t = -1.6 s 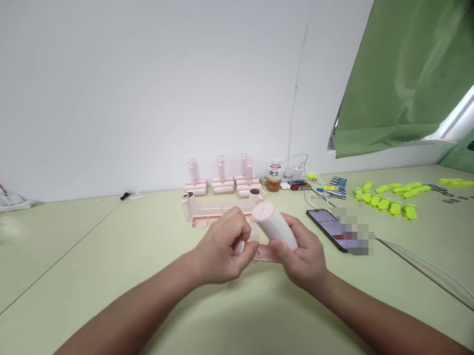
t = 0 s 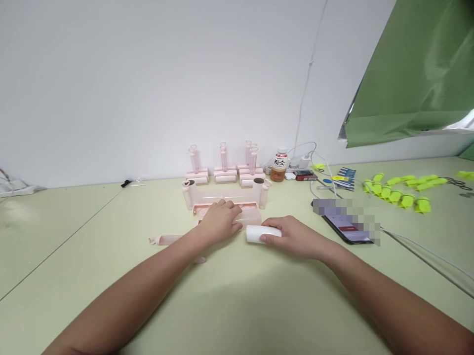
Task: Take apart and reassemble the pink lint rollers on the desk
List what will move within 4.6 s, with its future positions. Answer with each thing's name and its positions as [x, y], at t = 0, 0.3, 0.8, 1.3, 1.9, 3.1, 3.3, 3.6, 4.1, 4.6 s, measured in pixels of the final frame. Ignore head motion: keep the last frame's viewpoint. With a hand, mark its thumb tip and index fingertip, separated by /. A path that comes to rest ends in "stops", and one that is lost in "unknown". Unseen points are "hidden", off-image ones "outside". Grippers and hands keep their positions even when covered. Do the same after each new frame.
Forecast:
white lint roll: [263, 235] [263, 230] [264, 233] [265, 235] [269, 230] [249, 223] [242, 216] [238, 203] [269, 214] [273, 212]
pink round end cap: [247, 234] [247, 229] [245, 233] [246, 234] [245, 233] [240, 243] stops
pink round end cap: hidden hidden hidden hidden hidden [267, 233] [267, 237] [260, 241] [253, 243] [253, 243]
left hand: [240, 225]/[240, 216] [236, 213]/[241, 210] [243, 237]/[254, 231] [245, 240]/[255, 236] [242, 243]/[245, 234] [237, 209]/[227, 219] [232, 204]/[223, 213] [225, 194]/[216, 204] [251, 212]/[244, 229] [272, 283]/[263, 246]
right hand: [262, 236]/[260, 237] [262, 232]/[258, 231] [263, 236]/[257, 236] [263, 238]/[258, 236] [268, 229]/[268, 235] [270, 229]/[252, 215] [267, 236]/[253, 220] [259, 243]/[252, 237] [271, 223]/[272, 203] [270, 213]/[273, 207]

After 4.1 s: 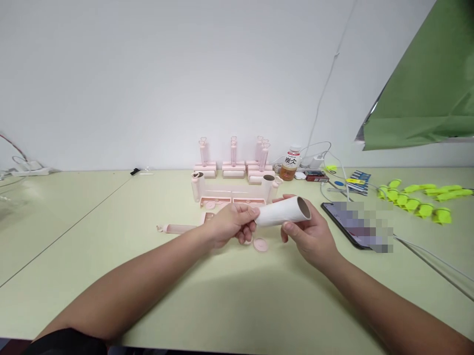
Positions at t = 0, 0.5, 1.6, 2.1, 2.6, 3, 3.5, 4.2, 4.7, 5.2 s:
pink roller frame: [207, 219] [207, 219] [198, 237] [231, 238] [248, 264] [262, 222] [255, 226] hidden hidden [256, 227]
clear roller handle: [181, 229] [181, 229] hidden [214, 233] [223, 230] [230, 227] [234, 233] [253, 202] [254, 204] [237, 182]
pink handle hanging loop: [161, 229] [161, 229] hidden hidden hidden hidden hidden [263, 238] [279, 224] [300, 206]
left hand: [261, 207]/[252, 224] [276, 278]/[269, 242] [212, 215]/[217, 211] [225, 242]/[222, 237] [252, 267]/[245, 260] [243, 235]/[244, 226] [237, 239]/[231, 240] [264, 191]/[255, 203] [261, 191]/[258, 217] [253, 179]/[246, 192]
right hand: [281, 220]/[282, 201] [278, 211]/[281, 205] [283, 207]/[287, 193] [260, 240]/[251, 234] [254, 259]/[260, 265] [268, 225]/[272, 230] [274, 233]/[271, 224] [262, 245]/[253, 238] [278, 227]/[277, 246] [296, 205]/[300, 224]

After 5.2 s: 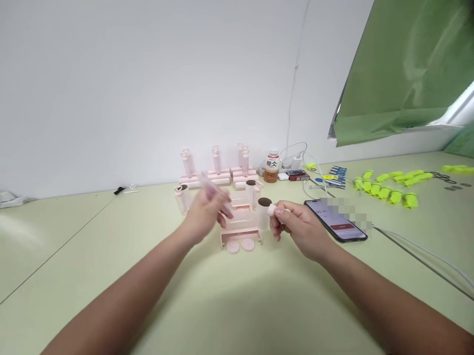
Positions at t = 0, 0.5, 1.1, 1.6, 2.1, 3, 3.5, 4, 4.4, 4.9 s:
clear roller handle: [213, 193] [266, 208] [271, 221] [265, 220] stops
pink handle hanging loop: [273, 210] [289, 211] [286, 212] [282, 211] [278, 212] [272, 226] stops
white lint roll: hidden hidden hidden hidden hidden hidden [244, 162] [249, 181] [256, 203] [253, 213]
pink roller frame: hidden hidden hidden hidden hidden hidden [243, 154] [256, 174] [270, 198] [266, 208]
clear roller handle with pink loop: hidden hidden hidden hidden hidden [246, 161] [244, 136] [277, 160] [325, 196] [314, 199]
translucent roller cover: hidden hidden hidden hidden hidden hidden [244, 162] [232, 180] [219, 199] [209, 230]
left hand: [230, 189]/[226, 201] [282, 213]/[265, 218] [262, 212]/[264, 211] [259, 206]/[263, 203] [225, 186]/[228, 183] [245, 157]/[247, 153] [236, 126]/[241, 125] [224, 148]/[223, 137] [223, 219]/[226, 188] [201, 237]/[215, 219]
right hand: [273, 209]/[280, 227] [283, 211]/[277, 202] [269, 212]/[271, 215] [266, 208]/[272, 210] [278, 215]/[282, 214] [274, 216]/[274, 211] [285, 187]/[287, 179] unknown

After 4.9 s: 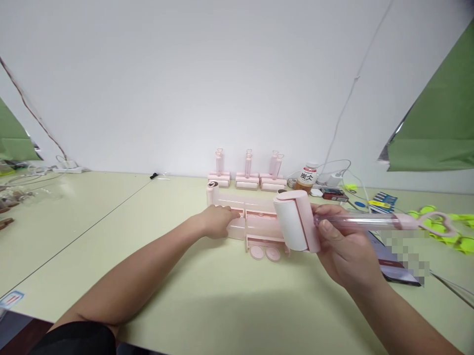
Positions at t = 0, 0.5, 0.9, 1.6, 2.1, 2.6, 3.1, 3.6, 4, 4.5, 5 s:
white lint roll: [290, 223] [282, 230] [262, 225] [279, 258] [278, 278] [271, 283] [259, 255] [266, 248] [269, 244] [269, 251] [268, 253]
pink roller frame: [307, 221] [301, 227] [287, 228] [303, 256] [302, 284] [312, 273] [293, 280] [301, 297] stops
clear roller handle with pink loop: [370, 223] [361, 226] [338, 252] [318, 295] [328, 296] [338, 296] [348, 297] hidden hidden hidden hidden
pink round end cap: hidden hidden hidden hidden hidden hidden hidden [239, 253] [244, 236] [243, 240] [241, 240]
pink round end cap: hidden hidden hidden hidden hidden [279, 277] [275, 247] [293, 243] [298, 251] [296, 261] [296, 265]
left hand: [225, 234]/[240, 220] [242, 225]/[247, 207] [280, 232]/[277, 214] [283, 276]/[283, 253] [283, 299]/[283, 271] [285, 306]/[280, 272] [270, 274]/[268, 244] [263, 267]/[258, 240] [256, 256]/[246, 230] [253, 257]/[244, 238] [250, 255]/[242, 233]
right hand: [319, 219]/[317, 213] [310, 225]/[306, 218] [308, 237]/[301, 224] [298, 262]/[299, 258] [304, 287]/[293, 290] [303, 277]/[289, 270] [292, 332]/[291, 318] [292, 298]/[293, 269] [273, 248]/[266, 240] [276, 253]/[265, 242] [296, 264]/[266, 240]

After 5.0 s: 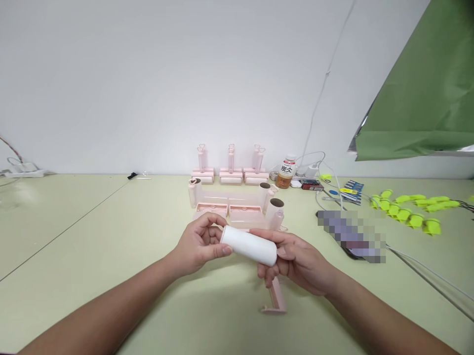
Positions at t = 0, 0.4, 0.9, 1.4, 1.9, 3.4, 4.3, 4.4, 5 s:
white lint roll: [250, 247] [251, 251] [246, 238] [260, 248] [265, 228] [268, 233] [173, 211] [178, 210] [181, 206]
pink roller frame: [276, 291] [276, 291] [276, 291] [276, 291] [276, 291] [276, 291] [276, 291] [276, 291] [254, 272]
clear roller handle with pink loop: hidden hidden hidden hidden hidden hidden [294, 277] [294, 277] [280, 270]
pink round end cap: [224, 236] [222, 240] [215, 229] [218, 235] hidden hidden [199, 246] stops
pink round end cap: [276, 255] [279, 260] [277, 257] [282, 278] [272, 262] [218, 242] stops
left hand: [232, 251]/[224, 229] [232, 257]/[220, 234] [229, 237]/[208, 223] [235, 239]/[212, 231] [266, 286]/[277, 279] [212, 256]/[215, 248] [177, 206]/[170, 203] [182, 205]/[175, 202] [228, 296]/[224, 249]
right hand: [276, 254]/[248, 234] [277, 264]/[252, 241] [282, 259]/[255, 228] [257, 251]/[249, 255] [259, 242]/[254, 244] [267, 244]/[258, 248] [299, 270]/[301, 255] unknown

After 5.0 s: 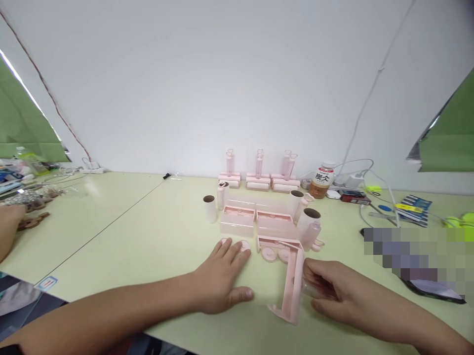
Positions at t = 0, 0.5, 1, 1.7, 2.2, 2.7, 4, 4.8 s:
pink roller frame: [293, 281] [278, 266] [285, 276] [294, 296] [288, 312] [289, 284] [236, 218] [244, 239]
clear roller handle with pink loop: [314, 287] [297, 274] [301, 286] [306, 311] [295, 329] [298, 293] [249, 311] [214, 284]
left hand: [255, 303]/[250, 254] [246, 277]/[251, 254] [293, 283]/[280, 287] [286, 306]/[266, 309] [280, 326]/[270, 324] [284, 285]/[272, 311] [235, 217]/[231, 220] [237, 236]/[232, 239]
right hand: [321, 300]/[320, 299] [293, 284]/[303, 287] [293, 295]/[284, 285] [288, 326]/[281, 313] [285, 352]/[276, 329] [283, 302]/[279, 296] [256, 325]/[254, 315] [215, 296]/[221, 276]

